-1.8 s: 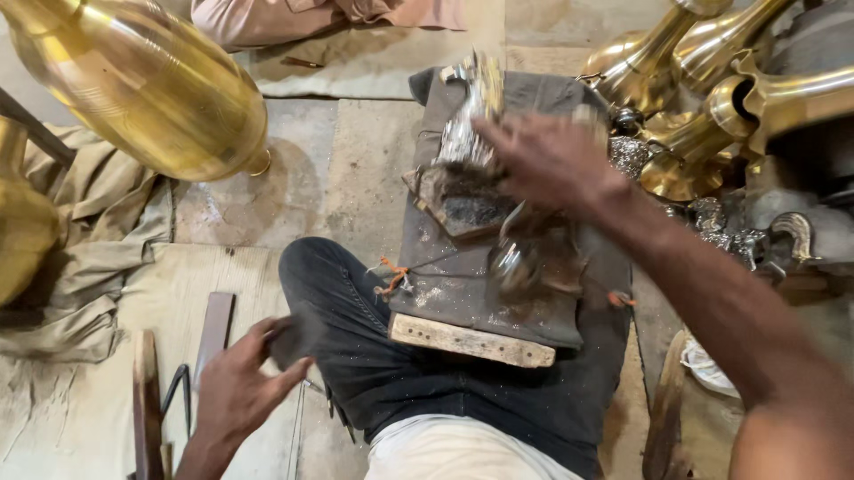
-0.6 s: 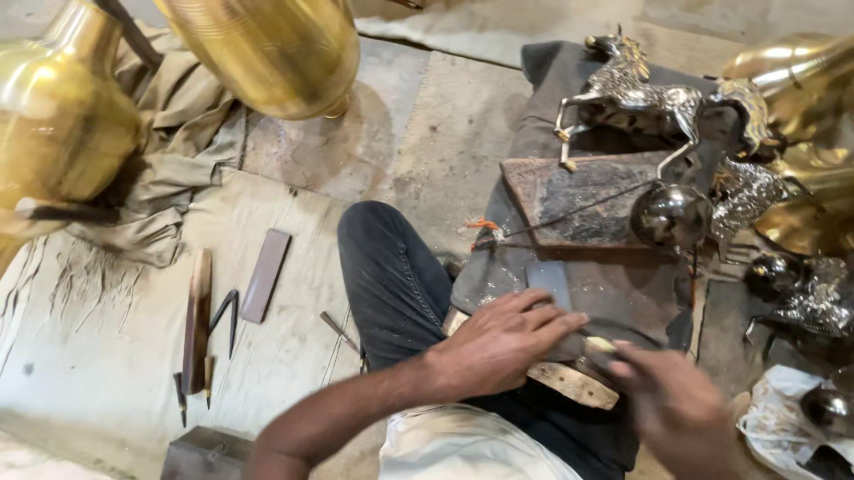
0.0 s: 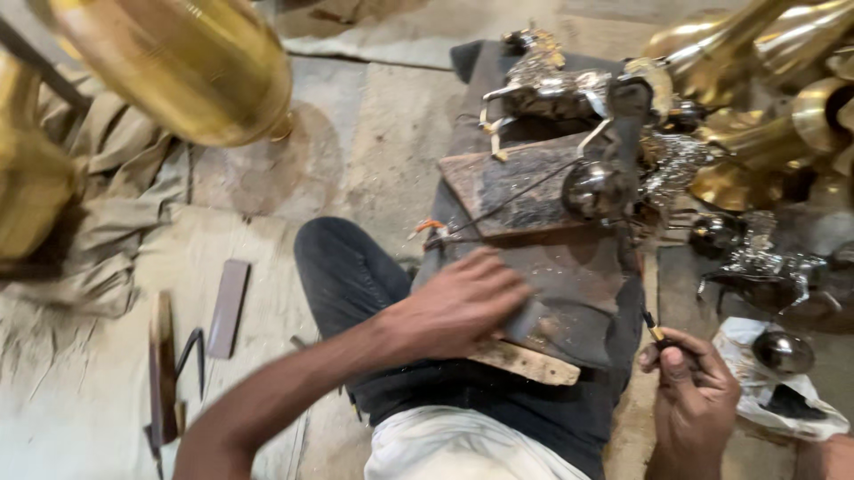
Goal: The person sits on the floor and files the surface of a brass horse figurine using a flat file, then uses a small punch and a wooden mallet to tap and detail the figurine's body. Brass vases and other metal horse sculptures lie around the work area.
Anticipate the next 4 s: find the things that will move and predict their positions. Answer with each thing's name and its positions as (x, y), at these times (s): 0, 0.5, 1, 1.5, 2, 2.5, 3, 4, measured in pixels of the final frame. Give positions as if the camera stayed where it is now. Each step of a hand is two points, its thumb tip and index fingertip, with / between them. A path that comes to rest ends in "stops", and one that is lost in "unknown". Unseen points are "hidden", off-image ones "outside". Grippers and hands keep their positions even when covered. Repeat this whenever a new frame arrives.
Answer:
small blue-grey sharpening stone: (520, 317) (288, 405) hidden hidden hidden hidden hidden hidden
small black engraving chisel with brass collar: (657, 333) (618, 325) (606, 318) (602, 319) (616, 323) (608, 346) (571, 304) (570, 289)
long flat grey-brown whetstone: (229, 308) (229, 308) (229, 300) (228, 294) (494, 272) (529, 259) (540, 260) (544, 264)
left hand: (488, 337)/(526, 286) (323, 394)/(280, 400) (277, 278)/(208, 277) (263, 283)/(223, 269) (464, 288)/(515, 267) (482, 252)/(534, 207) (496, 229)/(496, 186) (530, 276)/(519, 187)
right hand: (672, 345)/(664, 329) (633, 341)/(624, 309) (612, 340)/(606, 300) (608, 337)/(602, 301) (619, 340)/(616, 307) (591, 342)/(593, 320) (525, 315)/(567, 300) (566, 296)/(570, 269)

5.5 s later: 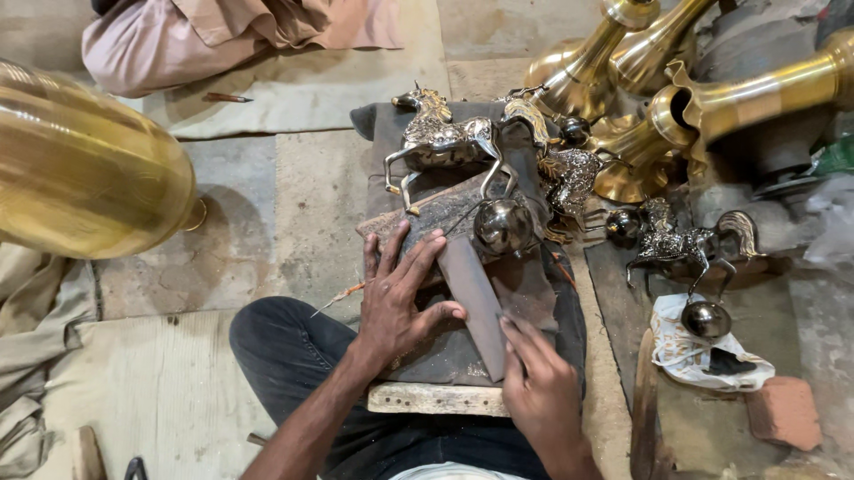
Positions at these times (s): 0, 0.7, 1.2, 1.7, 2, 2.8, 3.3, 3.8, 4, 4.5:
small black engraving chisel with brass collar: (508, 329) (488, 276) (485, 268) (484, 273) (508, 335) (490, 299) (492, 298) (495, 298) (509, 334) (508, 336)
right hand: (508, 342)/(502, 314) (492, 293)/(486, 270) (488, 285)/(481, 262) (490, 293)/(482, 269) (508, 347)/(501, 322) (495, 315)/(488, 290) (498, 316)/(489, 293) (498, 314)/(491, 291) (509, 345)/(503, 322) (511, 349)/(503, 322)

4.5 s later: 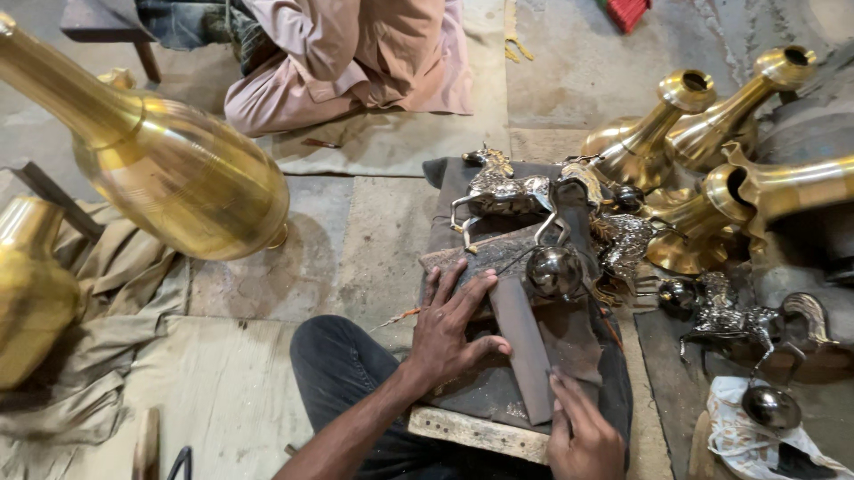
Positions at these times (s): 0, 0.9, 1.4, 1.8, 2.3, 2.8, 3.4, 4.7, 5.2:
small black engraving chisel with brass collar: (556, 388) (551, 364) (541, 344) (536, 333) (537, 343) (540, 349) (535, 332) (544, 350) (537, 335)
right hand: (558, 401)/(552, 373) (554, 382)/(548, 356) (545, 356)/(541, 336) (540, 351)/(535, 328) (540, 356)/(534, 332) (542, 364)/(537, 340) (540, 348)/(534, 326) (549, 369)/(542, 345) (541, 351)/(535, 326)

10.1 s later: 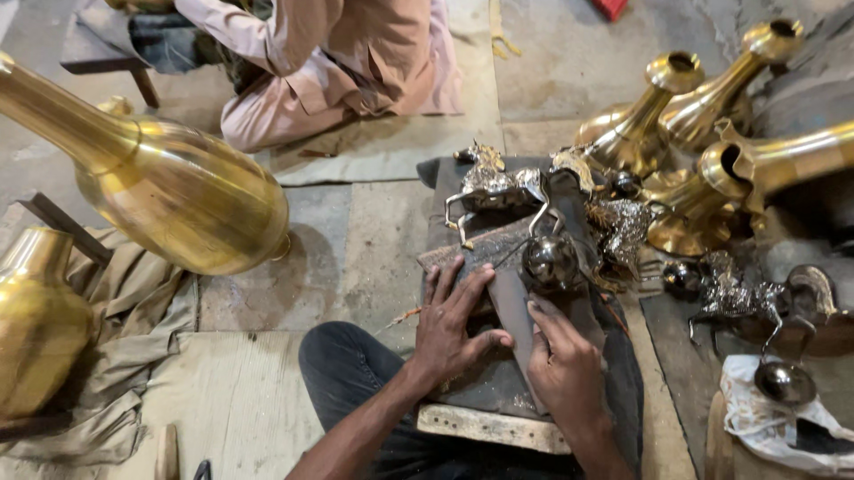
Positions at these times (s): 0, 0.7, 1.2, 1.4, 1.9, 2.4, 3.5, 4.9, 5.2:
small black engraving chisel with brass collar: (535, 320) (557, 372) (553, 358) (552, 349) (558, 368) (560, 374) (553, 350) (556, 366) (533, 309)
right hand: (540, 334)/(534, 311) (560, 388)/(552, 360) (558, 376)/(552, 349) (559, 369)/(550, 345) (562, 381)/(555, 355) (563, 385)/(556, 360) (559, 367)/(550, 344) (559, 375)/(552, 352) (541, 328)/(531, 304)

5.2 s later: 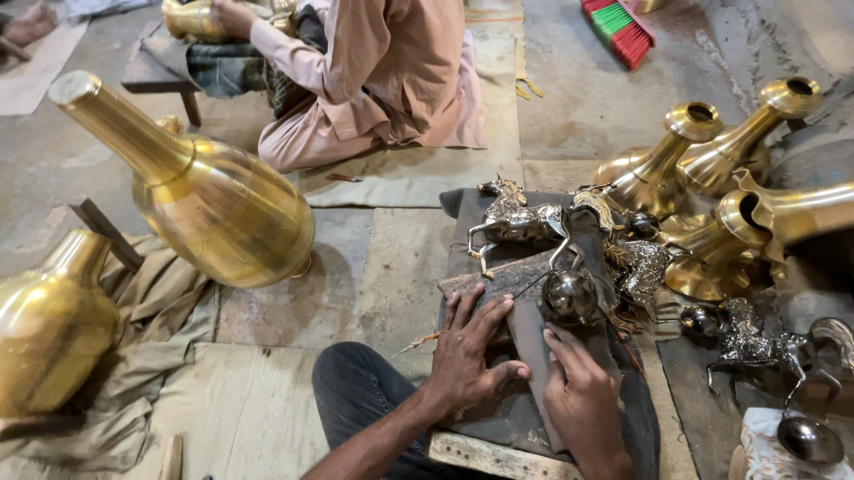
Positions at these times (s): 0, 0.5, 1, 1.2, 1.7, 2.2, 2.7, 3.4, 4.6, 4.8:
small black engraving chisel with brass collar: (551, 344) (553, 348) (552, 352) (570, 407) (566, 393) (566, 386) (566, 380) (585, 426) (563, 362) (561, 361)
right hand: (558, 364)/(549, 339) (559, 366)/(551, 340) (556, 368)/(550, 344) (574, 421)/(568, 393) (571, 409)/(564, 381) (574, 403)/(564, 376) (570, 389)/(561, 365) (584, 433)/(576, 404) (567, 376)/(561, 353) (569, 383)/(560, 357)

